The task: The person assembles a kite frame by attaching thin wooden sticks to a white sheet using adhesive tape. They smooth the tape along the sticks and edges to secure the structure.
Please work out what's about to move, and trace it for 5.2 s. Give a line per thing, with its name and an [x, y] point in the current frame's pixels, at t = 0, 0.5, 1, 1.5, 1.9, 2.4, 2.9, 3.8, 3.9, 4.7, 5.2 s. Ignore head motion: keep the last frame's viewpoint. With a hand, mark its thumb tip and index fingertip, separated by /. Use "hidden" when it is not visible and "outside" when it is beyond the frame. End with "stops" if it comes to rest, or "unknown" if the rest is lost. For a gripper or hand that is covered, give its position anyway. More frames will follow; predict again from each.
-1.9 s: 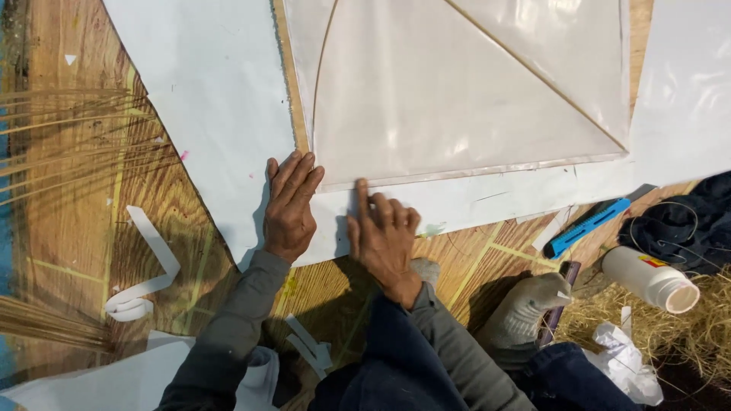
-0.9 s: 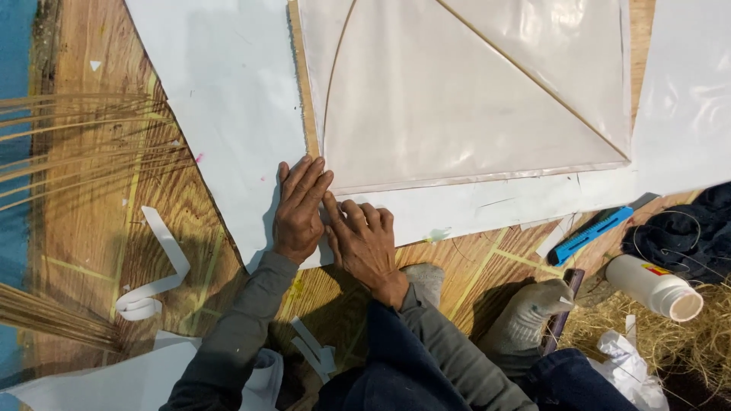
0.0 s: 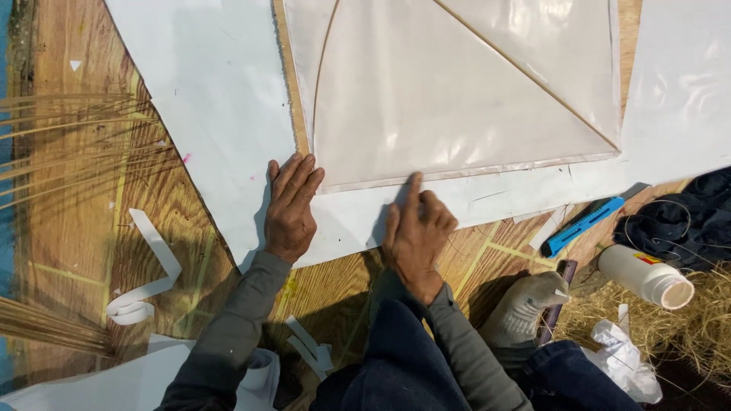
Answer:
translucent white kite with thin wooden sticks: [443, 71] [443, 71] [443, 71] [443, 71] [443, 71] [443, 71] [443, 71] [443, 71] [443, 71] [456, 43] [438, 39]
left hand: [312, 190]/[324, 173] [312, 190]/[324, 173] [310, 190]/[326, 172] [309, 190]/[324, 170] [305, 188]/[318, 165] [308, 189]/[321, 168] [308, 191]/[321, 170] [293, 196]/[316, 171] [298, 192]/[318, 172] [298, 200]/[320, 174] [495, 211]/[511, 181]
right hand: [392, 207]/[413, 171] [353, 222]/[365, 185] [344, 220]/[349, 182] [319, 230]/[313, 197] [343, 218]/[338, 185] [465, 198]/[485, 165] [388, 225]/[387, 189] [645, 177]/[663, 146] [639, 177]/[661, 146] [680, 154]/[685, 136] [649, 148]/[656, 135]

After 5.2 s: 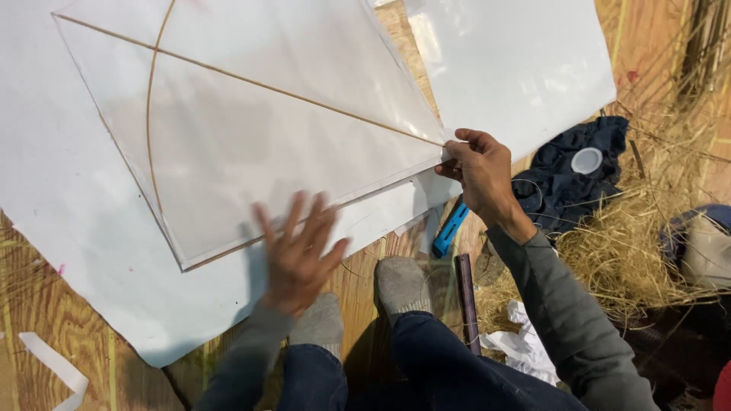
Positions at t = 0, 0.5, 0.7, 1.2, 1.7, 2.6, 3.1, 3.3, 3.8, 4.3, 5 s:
translucent white kite with thin wooden sticks: [247, 107] [223, 101] [224, 102] [224, 105] [225, 106] [229, 105] [224, 103] stops
left hand: [346, 233]/[339, 205] [376, 181]/[383, 161] [376, 180]/[382, 162] [375, 179]/[379, 163] [384, 174]/[393, 150] [386, 158]/[396, 131] [397, 174]/[395, 135] [399, 185]/[401, 140] [389, 167]/[400, 138] [389, 164]/[396, 140] [384, 164]/[393, 143]
right hand: [450, 146]/[456, 133] [422, 143]/[431, 130] [429, 145]/[435, 130] [424, 164]/[427, 121] [413, 169]/[408, 130] [450, 158]/[464, 118] [430, 151]/[438, 123] [429, 144]/[437, 121] [428, 164]/[435, 118] [424, 157]/[433, 123] [422, 151]/[435, 127]

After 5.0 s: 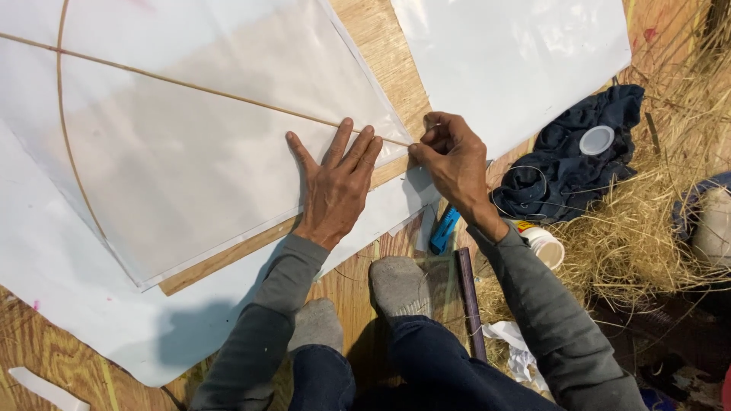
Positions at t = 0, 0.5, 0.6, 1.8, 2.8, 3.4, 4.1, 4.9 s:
translucent white kite with thin wooden sticks: [179, 116] [187, 120] [188, 121] [189, 122] [212, 128] [214, 127] [223, 124] [294, 91]
left hand: [372, 167]/[380, 143] [340, 192]/[329, 162] [337, 191]/[329, 162] [325, 187]/[328, 165] [313, 215]/[304, 192] [305, 213]/[304, 192] [178, 265]/[151, 244] [292, 244]/[255, 205]
right hand: [413, 148]/[427, 120] [410, 149]/[427, 119] [410, 149]/[427, 120] [390, 149]/[449, 104] [344, 243]/[325, 217] [337, 240]/[316, 212] [348, 241]/[331, 204] [342, 241]/[319, 216]

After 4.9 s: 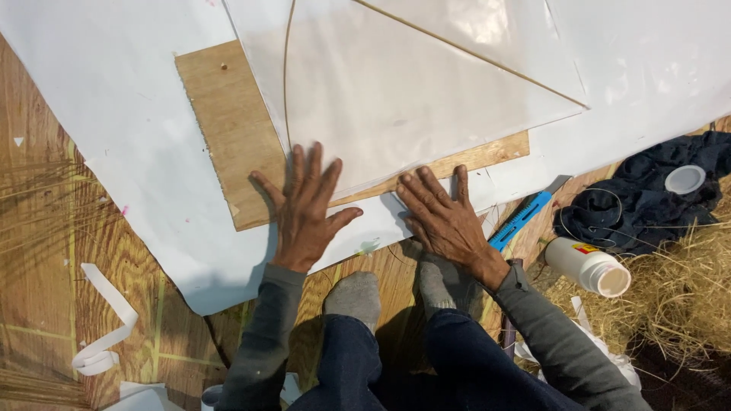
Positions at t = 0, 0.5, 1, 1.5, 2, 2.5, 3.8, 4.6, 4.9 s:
left hand: [361, 209]/[339, 163] [359, 192]/[351, 174] [351, 187]/[352, 174] [347, 186]/[350, 173] [376, 246]/[365, 216] [359, 237]/[328, 197] [315, 233]/[295, 205] [314, 189]/[265, 167] [308, 190]/[259, 167]
right hand: [406, 218]/[393, 188] [396, 220]/[381, 190] [394, 215]/[381, 186] [396, 214]/[390, 178] [396, 213]/[391, 176] [398, 211]/[393, 175] [361, 178]/[358, 139] [299, 164]/[293, 119] [337, 145]/[349, 90]

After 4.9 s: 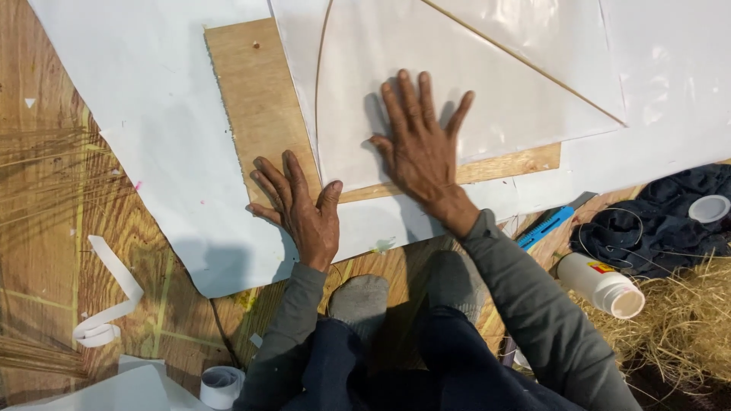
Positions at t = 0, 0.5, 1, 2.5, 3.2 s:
left hand: [334, 183]/[285, 153] [325, 188]/[283, 159] [328, 183]/[286, 157] [373, 137]/[338, 98] [329, 140]/[300, 100]
right hand: [368, 139]/[386, 82] [441, 112]/[475, 74] [342, 180]/[371, 128] [470, 163]/[508, 131] [384, 178]/[408, 138]

